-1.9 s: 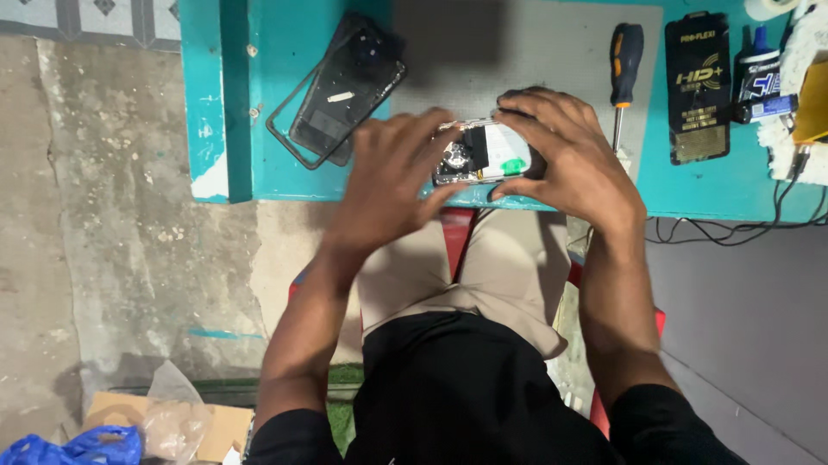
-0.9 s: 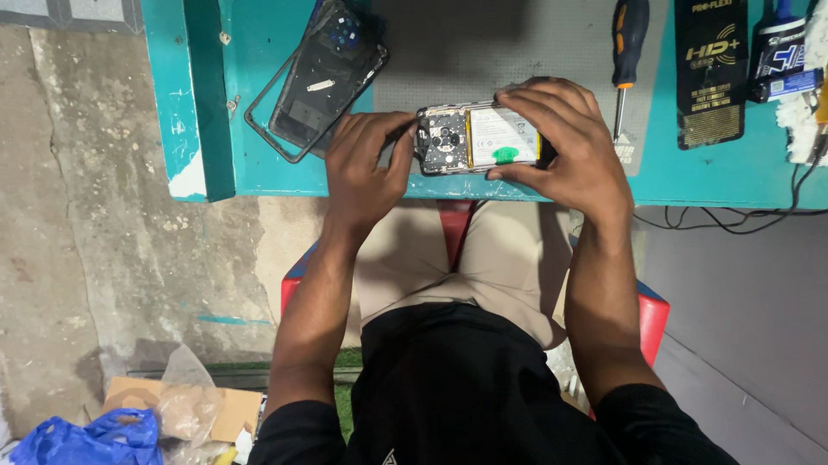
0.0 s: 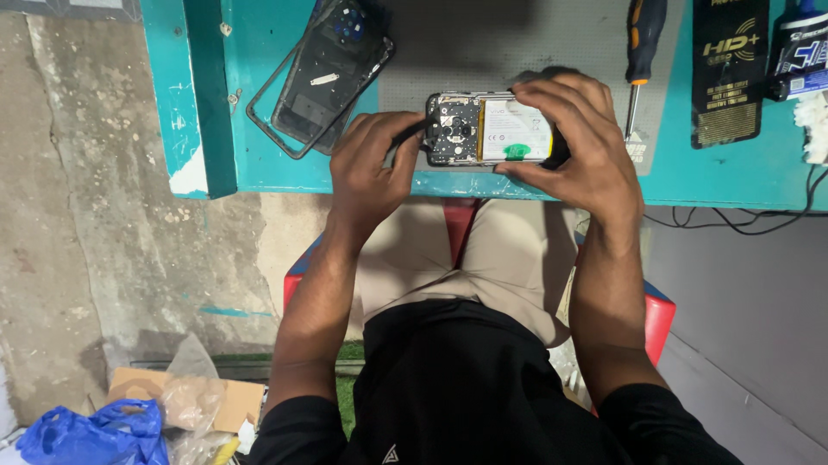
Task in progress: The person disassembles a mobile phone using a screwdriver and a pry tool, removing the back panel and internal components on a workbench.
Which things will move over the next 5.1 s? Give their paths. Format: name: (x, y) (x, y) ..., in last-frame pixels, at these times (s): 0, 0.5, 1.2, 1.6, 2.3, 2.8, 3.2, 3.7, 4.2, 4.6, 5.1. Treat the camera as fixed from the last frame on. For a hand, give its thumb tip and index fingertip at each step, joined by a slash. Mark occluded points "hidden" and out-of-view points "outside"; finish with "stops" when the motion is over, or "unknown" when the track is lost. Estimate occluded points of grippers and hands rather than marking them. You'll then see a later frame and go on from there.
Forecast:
right hand: (502, 173)/(518, 97) (501, 170)/(521, 99) (500, 169)/(516, 91) (500, 167)/(520, 82) (516, 160)/(526, 76) (504, 167)/(526, 76) stops

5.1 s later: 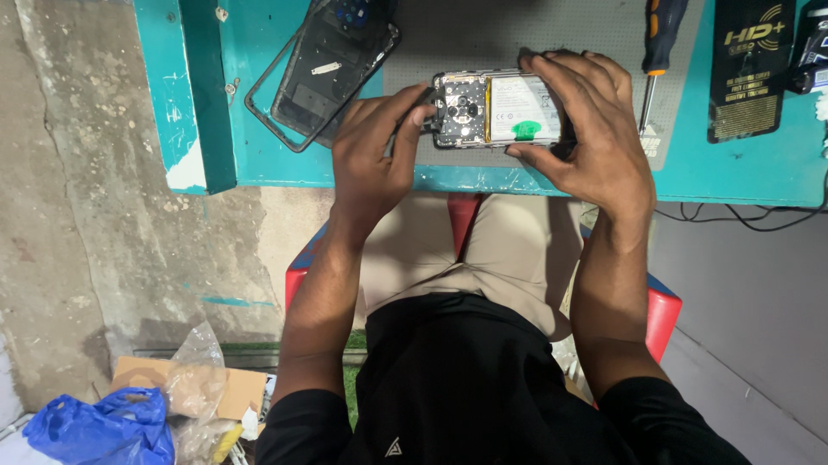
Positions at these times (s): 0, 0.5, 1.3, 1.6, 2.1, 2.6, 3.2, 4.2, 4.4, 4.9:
black and orange screwdriver: (657, 48) (657, 48) (682, 30) (715, 11) (621, 47) (573, 83) (520, 101) (514, 81) (507, 96) (502, 91)
left hand: (420, 111)/(420, 86) (431, 122)/(434, 63) (454, 140)/(459, 86) (448, 136)/(455, 97) (479, 163)/(445, 137) (458, 142)/(462, 113) (468, 148)/(462, 119) stops
right hand: (510, 158)/(534, 62) (509, 160)/(531, 65) (634, 59)/(710, 4) (695, 39)/outside (581, 57)/outside (539, 94)/(657, 53) (514, 105)/(554, 65) (501, 103)/(537, 37) (494, 124)/(520, 72) (489, 117)/(516, 55)

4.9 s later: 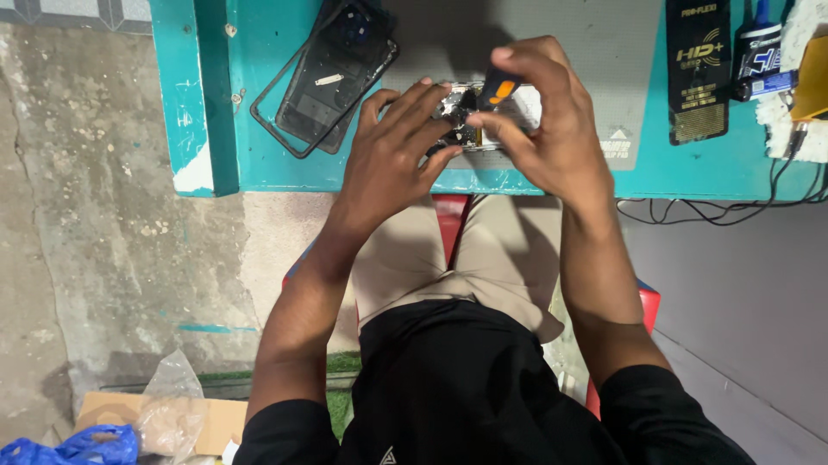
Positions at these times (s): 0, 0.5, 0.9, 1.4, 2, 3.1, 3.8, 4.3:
black and orange screwdriver: (492, 93) (493, 86) (503, 89) (497, 83) (497, 89) (510, 86) (506, 82) (512, 95)
left hand: (457, 152)/(447, 129) (458, 152)/(450, 125) (459, 153)/(452, 124) (457, 151)/(450, 124) (455, 149)/(447, 128) (441, 125)/(438, 112) stops
right hand: (478, 119)/(505, 59) (471, 119)/(509, 47) (475, 119)/(526, 56) (477, 110)/(515, 39) (488, 118)/(509, 50) (487, 109)/(531, 51) (491, 112)/(530, 47) (489, 124)/(536, 64)

